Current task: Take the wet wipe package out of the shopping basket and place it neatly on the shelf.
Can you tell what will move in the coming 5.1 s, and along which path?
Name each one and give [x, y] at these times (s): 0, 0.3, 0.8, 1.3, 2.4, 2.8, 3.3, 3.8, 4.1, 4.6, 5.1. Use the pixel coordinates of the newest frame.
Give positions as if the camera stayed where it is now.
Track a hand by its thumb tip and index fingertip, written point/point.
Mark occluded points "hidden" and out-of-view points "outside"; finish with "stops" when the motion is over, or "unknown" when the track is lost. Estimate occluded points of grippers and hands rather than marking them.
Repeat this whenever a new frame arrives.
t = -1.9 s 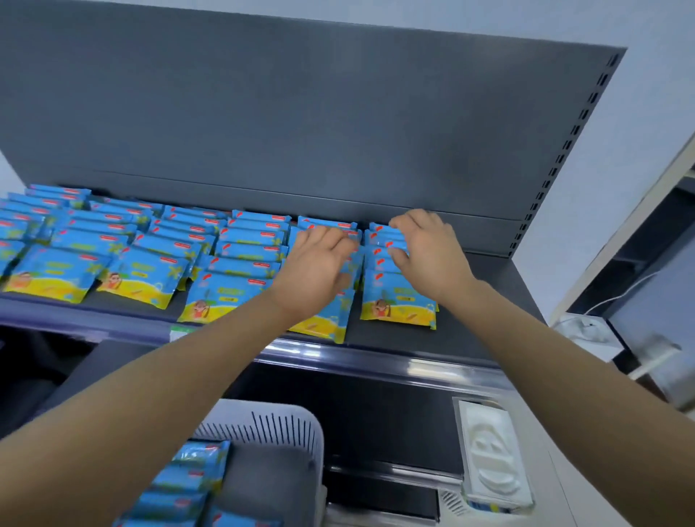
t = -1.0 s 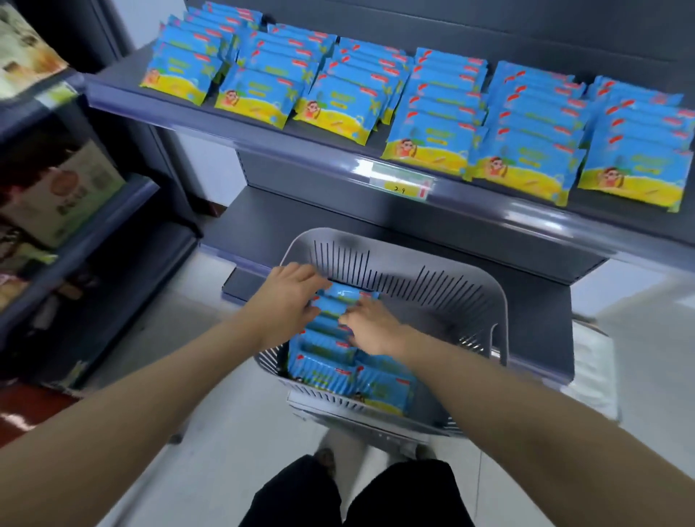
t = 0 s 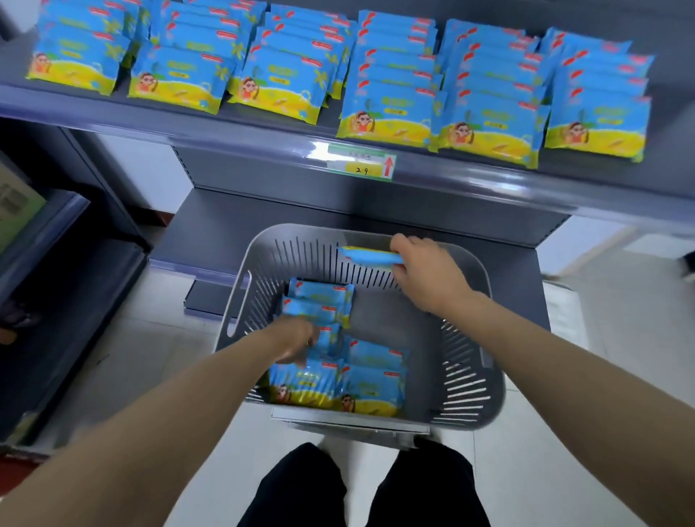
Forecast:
blue and yellow wet wipe pack: [371, 256] [370, 268] [419, 180] [661, 104] [606, 96] stops
blue and yellow wet wipe pack: [304, 382] [308, 383] [374, 286] [607, 118] [612, 128] [602, 136] stops
blue and yellow wet wipe pack: [374, 355] [374, 355] [374, 355] [374, 355] [374, 355] [374, 355] [374, 355] [374, 355] [360, 353] [392, 341] [493, 198]
blue and yellow wet wipe pack: hidden hidden [301, 367] [301, 367] [301, 367] [301, 367] [301, 367] [301, 367] [303, 375] [307, 380] [408, 249]
left hand: [301, 361]/[311, 339] [299, 377]/[312, 353] [365, 271]/[375, 257] [567, 106]/[573, 90] [615, 119]/[613, 89] [618, 68]/[627, 21] [357, 232]/[355, 204] [299, 351]/[310, 326] [287, 356]/[301, 343] [292, 355]/[303, 347] [390, 228]/[394, 221]
right hand: [398, 263]/[396, 254] [396, 271]/[395, 262] [454, 186]/[453, 167] outside/[688, 71] [690, 67]/[689, 45] [684, 27]/outside [395, 234]/[385, 209] [369, 374]/[360, 349] [375, 397]/[370, 375] [403, 341]/[399, 333] [515, 191]/[502, 170]

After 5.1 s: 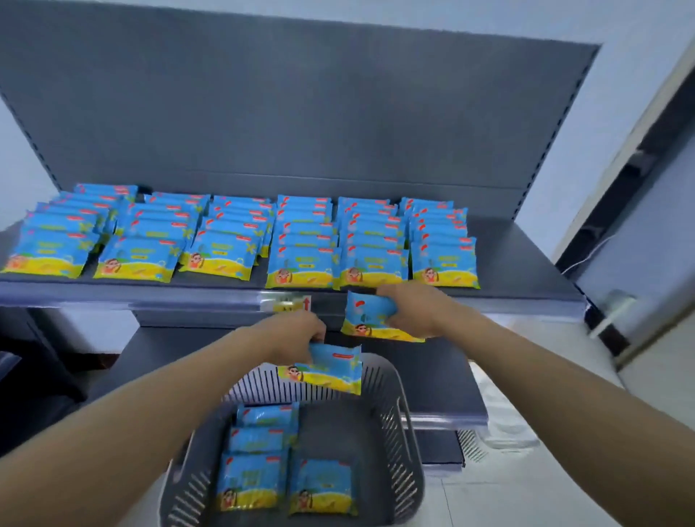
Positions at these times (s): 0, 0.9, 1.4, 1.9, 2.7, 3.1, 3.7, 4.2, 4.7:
blue and yellow wet wipe pack: [380, 317] [450, 271] [445, 263] stops
blue and yellow wet wipe pack: [323, 367] [401, 260] [390, 264] [308, 260] [226, 260] [239, 253] [222, 261] stops
blue and yellow wet wipe pack: [257, 440] [257, 440] [257, 440] [257, 440] [257, 440] [257, 440] [257, 440] [257, 441] [280, 398]
blue and yellow wet wipe pack: [251, 481] [251, 481] [251, 481] [251, 481] [251, 481] [251, 481] [251, 481] [251, 481] [259, 497]
left hand: [308, 353]/[310, 348] [386, 253]/[384, 246] [375, 259]/[376, 252] [291, 251]/[292, 239] [212, 244]/[220, 227] [215, 240]/[221, 221] [235, 379]/[239, 360] [241, 435]/[246, 414] [249, 475]/[257, 452]
right hand: [386, 315]/[377, 301] [455, 270]/[447, 250] [449, 261]/[447, 225] [404, 223]/[399, 210] [319, 256]/[316, 246] [308, 263]/[306, 250] [284, 405]/[284, 395] [266, 448]/[269, 427] [297, 392]/[292, 378]

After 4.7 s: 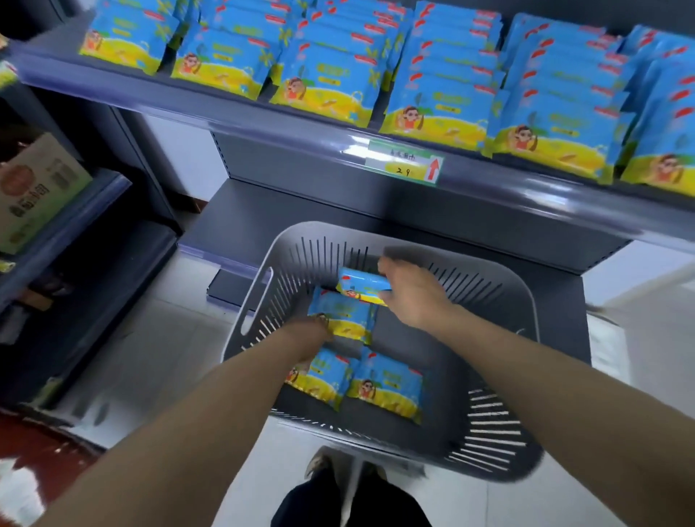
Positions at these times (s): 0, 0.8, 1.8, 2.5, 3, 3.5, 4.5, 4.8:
blue and yellow wet wipe pack: [365, 287] [368, 44] [209, 44] [240, 15] stops
blue and yellow wet wipe pack: [321, 375] [318, 217] [100, 13] [168, 23] [239, 51] [255, 51] [231, 66] [231, 66]
left hand: [314, 351]/[325, 332] [293, 200]/[305, 182] outside [135, 5]/outside [217, 20]/[229, 7] [220, 25]/outside [344, 291]/[357, 273] [334, 314]/[346, 296]
right hand: [384, 286]/[381, 267] [386, 58]/outside [212, 34]/[219, 9] outside outside [359, 18]/outside [393, 359]/[400, 327] [398, 405]/[404, 356]

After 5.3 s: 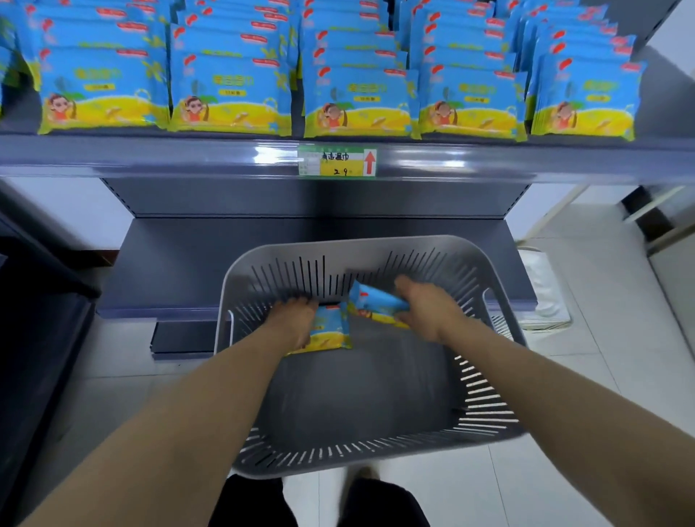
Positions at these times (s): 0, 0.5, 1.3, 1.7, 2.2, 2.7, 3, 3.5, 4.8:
blue and yellow wet wipe pack: [380, 305] [375, 243] [382, 44] [354, 76] [340, 39] [357, 23] [357, 23] [357, 23] hidden
blue and yellow wet wipe pack: [321, 328] [329, 325] [235, 90] [243, 78] [244, 89] [350, 103] [403, 106] [512, 109] [453, 131]
left hand: [306, 333]/[311, 301] [317, 315]/[320, 302] [171, 48]/outside [182, 33]/outside [189, 46]/outside [293, 48]/outside [390, 55]/[380, 3] [529, 65]/[530, 13] [448, 32]/outside
right hand: [397, 314]/[400, 293] [398, 256]/[413, 239] [398, 47]/[396, 3] [361, 97]/[357, 45] [349, 55]/outside [414, 20]/outside outside outside [573, 15]/outside

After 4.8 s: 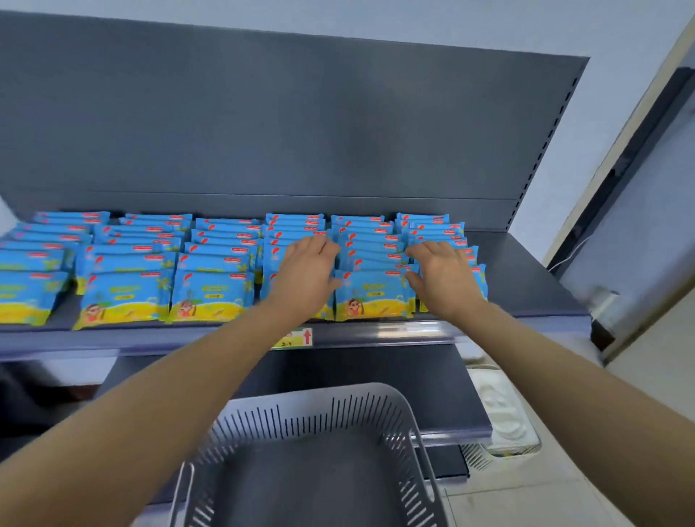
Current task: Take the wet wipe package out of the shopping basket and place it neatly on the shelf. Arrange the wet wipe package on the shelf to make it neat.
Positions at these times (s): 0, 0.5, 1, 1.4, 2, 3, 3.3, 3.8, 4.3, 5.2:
stack of blue wet wipe packs: [41, 264] [41, 264] [41, 264] [41, 264] [41, 253] [46, 252] [53, 253] [54, 224] stops
left hand: [339, 274]/[336, 243] [38, 280]/[22, 239] outside outside outside outside/[19, 212] outside/[13, 215] [21, 243]/[18, 202] [28, 247]/[9, 188] [29, 244]/[28, 198]
right hand: [405, 267]/[406, 245] [183, 259]/[184, 236] [10, 251]/[17, 224] [33, 246]/[44, 214] [37, 232]/[82, 199] [31, 226]/[77, 237] [42, 225]/[101, 212] [66, 191]/[92, 184] [79, 185]/[81, 194] [78, 183]/[80, 194]

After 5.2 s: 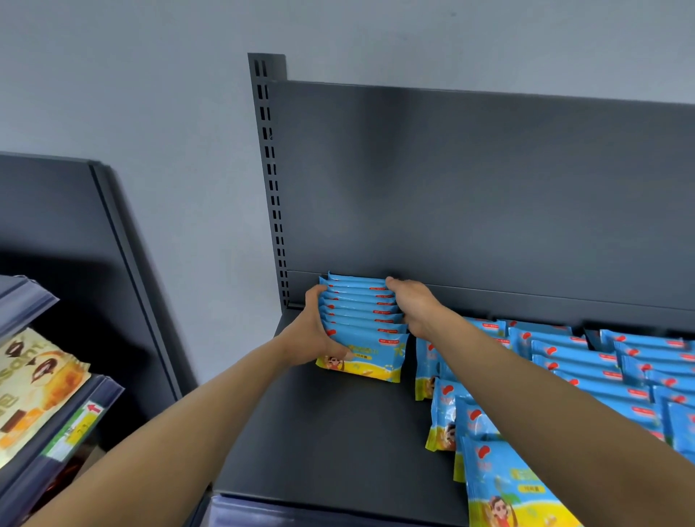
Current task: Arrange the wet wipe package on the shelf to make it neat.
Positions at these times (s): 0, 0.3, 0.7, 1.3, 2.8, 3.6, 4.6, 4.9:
blue and yellow wet wipe pack: hidden hidden hidden hidden [511, 410] [505, 367] [491, 358] [490, 364]
blue and yellow wet wipe pack: [517, 489] [517, 489] [517, 489] [517, 489] [503, 462] [490, 403] [479, 404] [481, 411]
stack of blue wet wipe packs: [451, 397] [451, 397] [451, 397] [451, 397] [503, 374] [490, 343] [477, 325] [477, 324]
left hand: [348, 358]/[332, 291] [354, 357]/[335, 284] [356, 353]/[343, 302] [353, 359]/[337, 286] [494, 453]/[472, 356] [478, 392]/[470, 322] [460, 389]/[460, 311] [464, 370]/[463, 305]
right hand: [388, 278]/[381, 288] [390, 283]/[385, 291] [397, 277]/[389, 287] [416, 273]/[411, 275] [456, 347]/[467, 347] [466, 320]/[454, 308] [493, 304]/[487, 299] [492, 304]/[484, 297]

